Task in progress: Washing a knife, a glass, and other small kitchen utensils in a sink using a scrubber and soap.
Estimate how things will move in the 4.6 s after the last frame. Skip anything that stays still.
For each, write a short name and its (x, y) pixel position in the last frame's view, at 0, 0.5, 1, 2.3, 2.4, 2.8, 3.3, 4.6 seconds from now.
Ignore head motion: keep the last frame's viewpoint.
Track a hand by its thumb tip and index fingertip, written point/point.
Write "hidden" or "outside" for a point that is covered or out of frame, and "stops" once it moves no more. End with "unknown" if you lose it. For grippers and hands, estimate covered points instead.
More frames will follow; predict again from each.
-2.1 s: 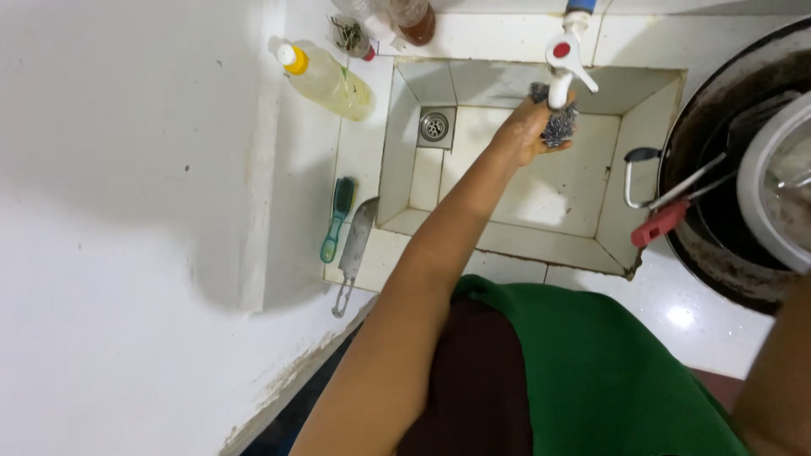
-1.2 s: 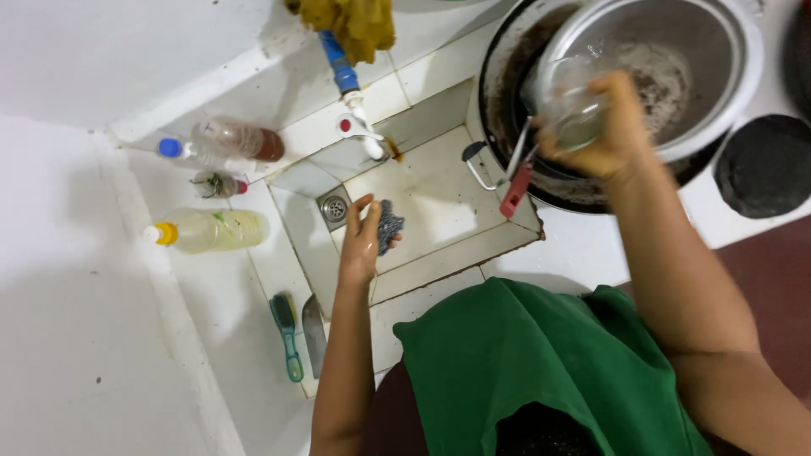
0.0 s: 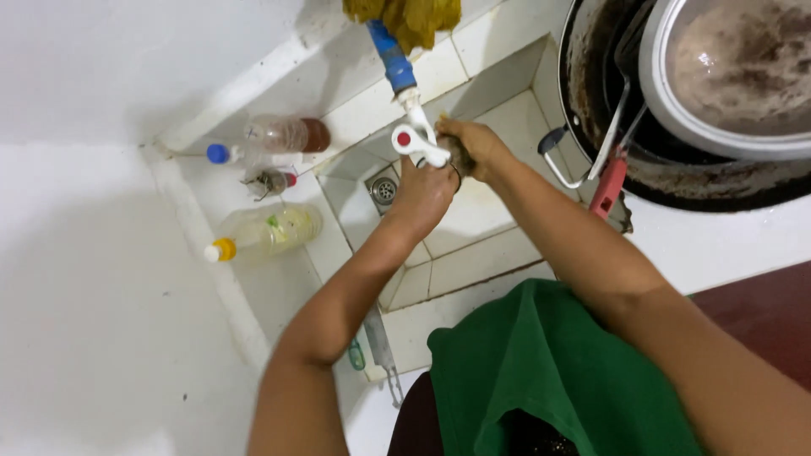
steel wool scrubber: (427, 189) (435, 178) (450, 169) (396, 165) (370, 191) (322, 267) (326, 283) (326, 283)
clear drinking glass: (454, 157) (461, 177) hidden (440, 195) (431, 201) (440, 199) (472, 229) (476, 260)
dish soap bottle with yellow cap: (267, 233) (267, 233) (267, 233) (267, 233) (267, 233) (267, 233) (270, 229) (304, 327)
left hand: (453, 168)/(463, 158) (454, 166)/(446, 165) (469, 171)/(433, 146) (424, 158)/(417, 153) (393, 185)/(383, 181) (337, 257)/(278, 261) (299, 217)/(255, 236) (326, 298)/(355, 275)
right hand: (436, 122)/(439, 134) (459, 137)/(448, 151) (460, 150)/(443, 154) (422, 197)/(424, 170) (415, 203)/(420, 170) (452, 154)/(420, 160) (472, 219)/(481, 142) (471, 225)/(454, 232)

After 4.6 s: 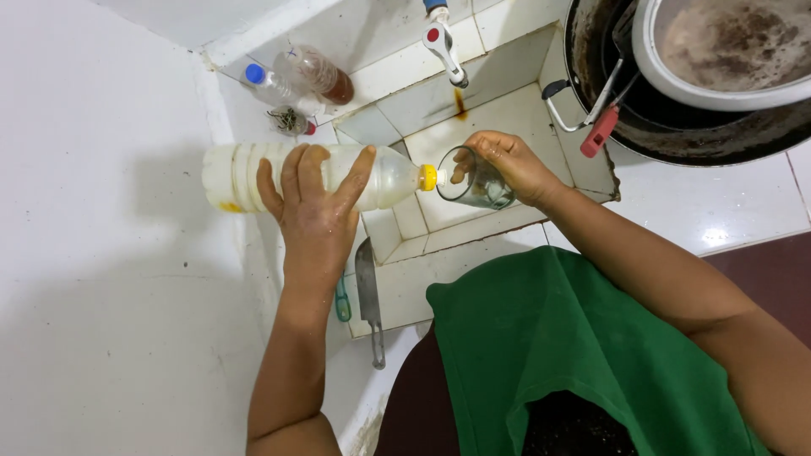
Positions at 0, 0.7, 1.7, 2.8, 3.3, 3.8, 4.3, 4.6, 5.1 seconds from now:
clear drinking glass: (474, 179) (474, 172) (469, 205) (448, 167) (443, 158) (446, 181) (444, 177) (442, 175) (447, 189)
dish soap bottle with yellow cap: (317, 177) (308, 157) (290, 160) stops
left hand: (334, 188)/(367, 152) (327, 168)/(285, 149) (484, 229)/(490, 204) (400, 149)/(419, 158) (400, 144)/(438, 143) (439, 180)/(439, 183) (493, 176)/(461, 129) (420, 148)/(417, 118) (416, 124)/(427, 163)
right hand: (474, 139)/(458, 154) (469, 133)/(458, 151) (440, 182)/(448, 191) (455, 133)/(449, 145) (434, 158)/(435, 133) (440, 194)/(431, 149) (471, 92)/(425, 123) (446, 133)/(417, 173) (428, 194)/(425, 167)

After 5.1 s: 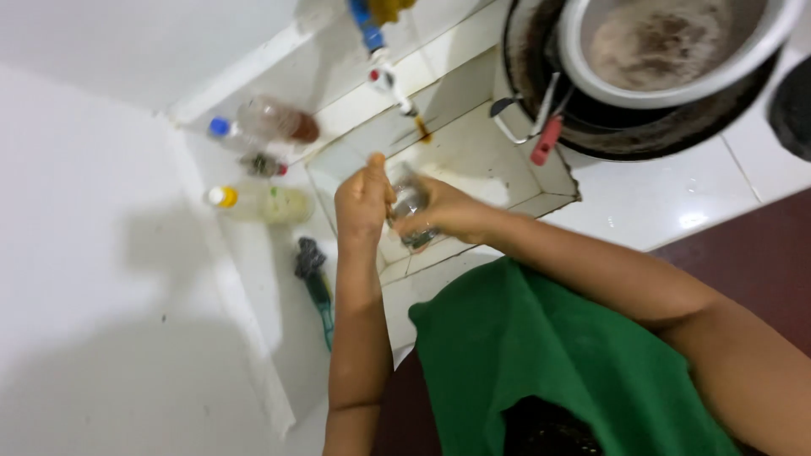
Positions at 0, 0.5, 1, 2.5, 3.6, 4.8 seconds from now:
clear drinking glass: (412, 210) (412, 198) (415, 201) (429, 139) (446, 136) (454, 161)
left hand: (374, 153)/(390, 188) (381, 147)/(396, 186) (384, 151)/(396, 190) (434, 114)/(411, 113) (440, 155)/(458, 138) (466, 132)/(447, 128)
right hand: (393, 218)/(388, 192) (399, 212)/(386, 188) (396, 204)/(386, 194) (444, 98)/(430, 109) (459, 105)/(450, 109) (478, 138)/(450, 153)

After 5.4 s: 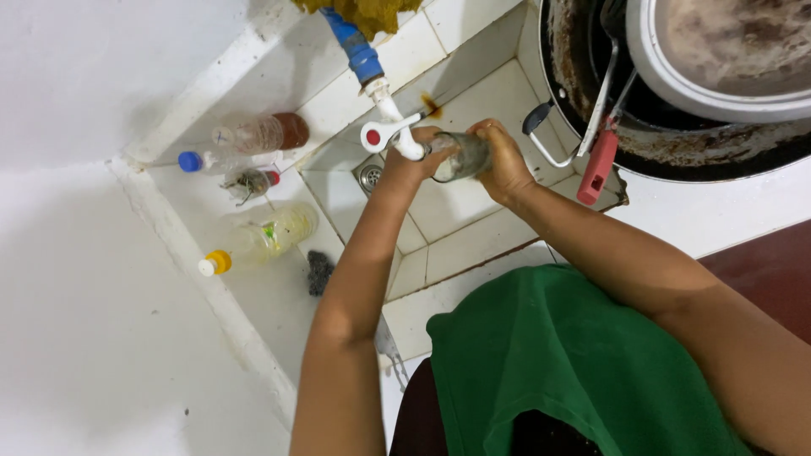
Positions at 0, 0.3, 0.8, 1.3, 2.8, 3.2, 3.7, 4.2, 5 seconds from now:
clear drinking glass: (459, 157) (457, 155) (462, 148) (460, 182) outside outside outside hidden hidden
slotted metal spatula: (602, 95) (602, 95) (602, 95) (602, 95) (576, 96) (602, 83) (532, 129) (442, 202) (438, 161)
metal skimmer with red handle: (611, 129) (611, 129) (611, 129) (611, 129) (584, 118) (600, 114) (522, 163) (439, 229) (457, 204)
left hand: (456, 151)/(443, 147) (459, 143)/(445, 147) (465, 129)/(455, 122) (439, 146)/(438, 148) (571, 154)/(568, 92) (556, 158)/(567, 109) (469, 237)/(468, 176) (479, 247)/(457, 217) (327, 263)/(317, 257)
right hand: (471, 125)/(461, 132) (473, 121)/(471, 123) (462, 171)/(477, 152) (484, 253)/(483, 236) outside outside outside (485, 228)/(479, 220) (459, 176)/(441, 169)

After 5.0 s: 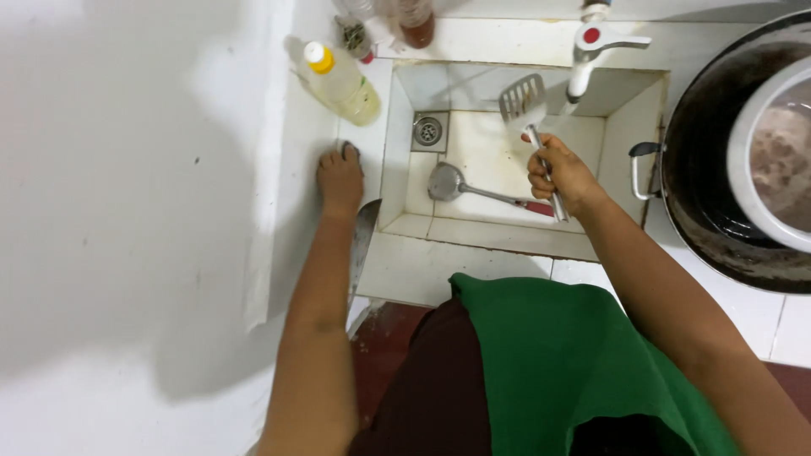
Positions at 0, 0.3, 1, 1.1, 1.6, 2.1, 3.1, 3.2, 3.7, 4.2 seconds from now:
steel wool scrubber: (347, 151) (411, 154) hidden hidden hidden (518, 120) (492, 129) (489, 108) hidden hidden
slotted metal spatula: (532, 132) (558, 123) (577, 226) (545, 163) (529, 162) (527, 162) (537, 155) (530, 157) (534, 173) (555, 158)
left hand: (353, 161)/(349, 150) (426, 171)/(414, 132) (582, 134)/(576, 102) (554, 122)/(553, 102) (543, 115)/(536, 121) (539, 89)/(516, 109) (513, 119)/(493, 109) (515, 115)/(494, 92) (523, 128)/(518, 119) (541, 133)/(540, 128)
right hand: (540, 155)/(527, 141) (554, 141)/(549, 136) (560, 164)/(547, 155) (548, 170)/(536, 165) (540, 174)/(532, 183) (534, 175)/(528, 185) (549, 162)/(544, 169) (545, 172)/(537, 174) (541, 187)/(541, 180) (552, 169)/(552, 162)

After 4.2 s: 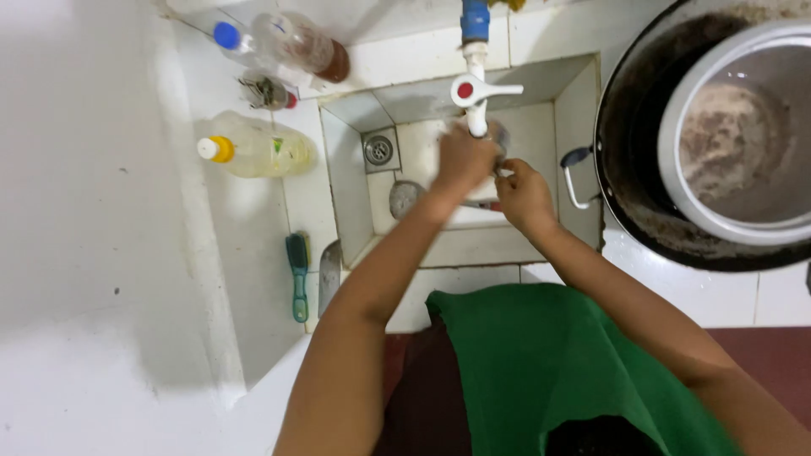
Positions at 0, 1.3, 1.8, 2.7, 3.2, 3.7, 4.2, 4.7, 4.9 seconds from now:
steel wool scrubber: hidden (404, 139) hidden hidden (438, 154) (407, 124) (399, 125) (392, 125) (389, 126)
slotted metal spatula: (502, 167) (500, 166) (494, 159) (478, 160) (447, 160) (455, 159) (461, 140) (476, 188) (489, 174)
left hand: (484, 143)/(482, 137) (413, 120)/(404, 133) (481, 148)/(468, 127) (472, 143)/(475, 136) (459, 158)/(454, 146) (431, 126)/(423, 113) (505, 139)/(500, 138) (422, 102)/(423, 118) (373, 93)/(384, 106)
right hand: (499, 181)/(500, 171) (507, 183)/(505, 170) (501, 172)/(491, 171) (486, 170)/(478, 168) (478, 147)/(489, 129) (477, 162)/(476, 153) (501, 171)/(503, 164) (511, 200)/(511, 195) (517, 188)/(525, 188)

